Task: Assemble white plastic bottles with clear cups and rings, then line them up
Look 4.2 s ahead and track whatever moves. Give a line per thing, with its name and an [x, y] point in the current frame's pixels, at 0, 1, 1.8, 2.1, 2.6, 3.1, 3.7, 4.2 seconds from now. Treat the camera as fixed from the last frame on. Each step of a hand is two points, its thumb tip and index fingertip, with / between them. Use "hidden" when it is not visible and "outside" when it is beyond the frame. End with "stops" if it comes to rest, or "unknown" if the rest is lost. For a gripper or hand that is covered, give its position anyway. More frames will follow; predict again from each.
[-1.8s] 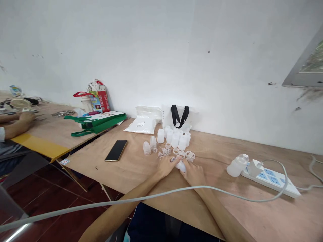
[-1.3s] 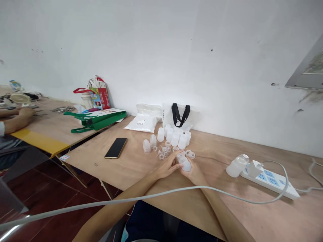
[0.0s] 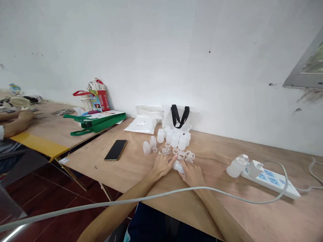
white plastic bottle: [180, 168] [182, 168] [183, 169] [183, 169] [190, 162] stops
clear cup cap: [175, 163] [176, 163] [176, 162] [175, 164] [175, 165] [168, 165] [160, 164] [152, 137]
left hand: [176, 155]/[172, 165] [175, 155]/[175, 160] [180, 162]/[180, 160] [179, 163]/[176, 164] [176, 160]/[173, 164] [180, 168]/[178, 166] [163, 169]/[162, 161] [155, 138]/[154, 134]

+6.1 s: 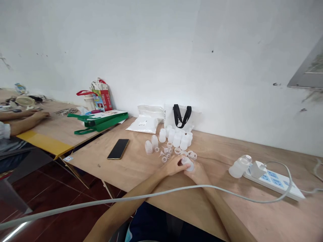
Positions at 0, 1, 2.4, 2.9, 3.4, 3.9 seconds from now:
white plastic bottle: [189, 165] [187, 165] [186, 163] [195, 160] [209, 154] [197, 142]
white plastic screw ring: [185, 161] [181, 160] [172, 155] [175, 152] [177, 153] [180, 157]
clear silicone nipple: hidden hidden hidden [174, 151] [176, 153] [180, 157]
left hand: [190, 165]/[185, 165] [188, 158]/[178, 166] [176, 149]/[172, 158] [181, 151]/[180, 149] [181, 154]/[178, 151] [185, 158]/[183, 157]
right hand: [184, 172]/[184, 166] [184, 168]/[184, 162] [183, 165]/[185, 155] [187, 159]/[190, 154] [203, 153]/[210, 151] [196, 146]/[197, 144]

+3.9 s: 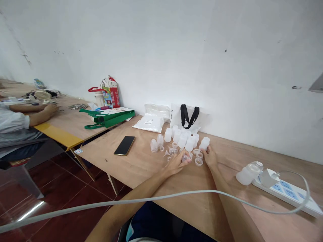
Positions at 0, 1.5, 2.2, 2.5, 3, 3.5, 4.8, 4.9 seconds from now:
white plastic bottle: [204, 144] [190, 145] stops
white plastic bottle: [245, 176] [245, 176] [245, 176] [245, 176] [245, 176] [245, 176] [239, 164] [238, 163]
clear cup cap: [257, 167] [257, 167] [257, 167] [257, 167] [257, 167] [257, 167] [244, 156] [243, 154]
white plastic screw ring: [186, 158] [182, 150] [199, 156] [197, 159] [196, 160] [200, 161] [212, 166] [212, 166]
white plastic screw ring: [252, 170] [252, 170] [252, 170] [252, 170] [252, 170] [252, 170] [242, 160] [241, 158]
clear silicone nipple: [185, 158] [184, 151] [198, 156] [194, 158] [191, 158] [181, 154] hidden hidden
left hand: [190, 160]/[188, 158] [188, 150]/[189, 151] [200, 161]/[200, 165] [195, 161]/[194, 164] [193, 158]/[190, 162] [185, 152]/[181, 157] [179, 151]/[176, 148] [180, 153]/[179, 150]
right hand: [202, 149]/[203, 146] [207, 155]/[206, 152] [198, 162]/[201, 154] [195, 165]/[193, 155] [192, 164]/[192, 154] [193, 163]/[195, 154] [231, 160]/[242, 161] [229, 158]/[239, 159]

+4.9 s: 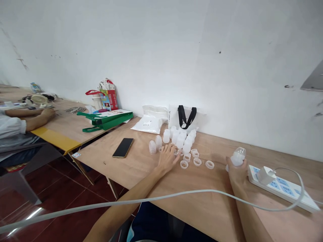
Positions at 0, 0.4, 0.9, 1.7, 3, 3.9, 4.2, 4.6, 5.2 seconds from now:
white plastic bottle: [236, 161] [220, 160] [213, 160] [196, 172] [187, 167] [186, 165] [198, 175] [193, 175] [188, 165]
clear cup cap: [241, 153] [221, 150] [214, 150] [189, 165] [182, 158] [181, 157] [186, 159] [181, 157] [182, 155]
white plastic screw ring: [239, 157] [220, 154] [214, 155] hidden hidden hidden [191, 164] [185, 163] [187, 161]
left hand: [179, 153]/[177, 150] [178, 156]/[179, 155] [189, 169]/[188, 169] [195, 167]/[189, 166] [182, 151]/[183, 158] [181, 148]/[183, 155] [192, 162]/[193, 155] [188, 156]/[184, 159] [182, 148]/[182, 156]
right hand: [227, 157]/[236, 158] [211, 156]/[217, 157] [205, 156]/[211, 157] [193, 172]/[192, 166] [193, 169]/[188, 163] [188, 169]/[186, 159] [191, 172]/[187, 169] [185, 176]/[183, 169] [191, 169]/[187, 160]

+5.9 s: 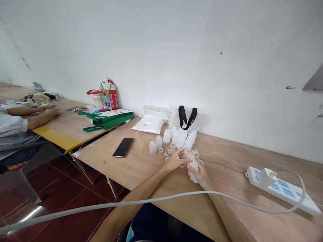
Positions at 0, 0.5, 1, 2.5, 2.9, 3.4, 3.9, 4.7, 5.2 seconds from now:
white plastic bottle: [193, 170] [191, 163] [194, 165] [202, 162] [221, 160] stops
clear cup cap: [187, 155] [185, 153] [187, 153] [184, 155] [184, 157] [183, 157] [183, 156] [179, 152] [146, 132]
white plastic screw ring: [190, 159] [190, 158] [190, 157] [188, 156] [190, 157] [190, 158] [190, 162] [180, 186] [187, 173]
clear silicone nipple: hidden hidden hidden [186, 155] [186, 157] [185, 157] [189, 161] [179, 185] [186, 173]
left hand: [194, 161]/[190, 154] [189, 154]/[186, 151] [195, 160]/[190, 149] [194, 161]/[189, 152] [194, 162]/[192, 153] [193, 158]/[191, 157] [192, 155]/[187, 161] [185, 152]/[184, 149] [152, 131]/[149, 130]
right hand: [187, 165]/[187, 162] [190, 165]/[191, 157] [191, 165]/[193, 159] [195, 160]/[200, 158] [214, 156]/[222, 156] [202, 162]/[210, 152] [188, 166]/[192, 163] [184, 198]/[174, 195] [187, 174]/[183, 171]

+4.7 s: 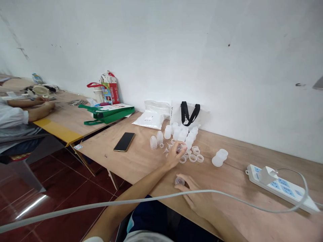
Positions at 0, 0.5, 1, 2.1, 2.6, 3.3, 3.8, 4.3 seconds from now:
clear cup cap: [180, 149] [147, 127] [156, 138] stops
white plastic screw ring: [180, 182] [187, 169] [188, 167] [193, 163] [196, 160] [203, 158] [197, 157] [197, 164]
clear silicone nipple: [179, 180] [186, 169] [187, 166] [192, 162] [188, 155] [174, 148] hidden hidden
left hand: [186, 148]/[185, 146] [153, 127]/[150, 126] unknown
right hand: [184, 193]/[174, 189] [187, 170]/[183, 167] [188, 169]/[182, 161] [193, 166]/[192, 159] [194, 163]/[195, 157] [201, 157]/[203, 155] [195, 155]/[196, 153] unknown

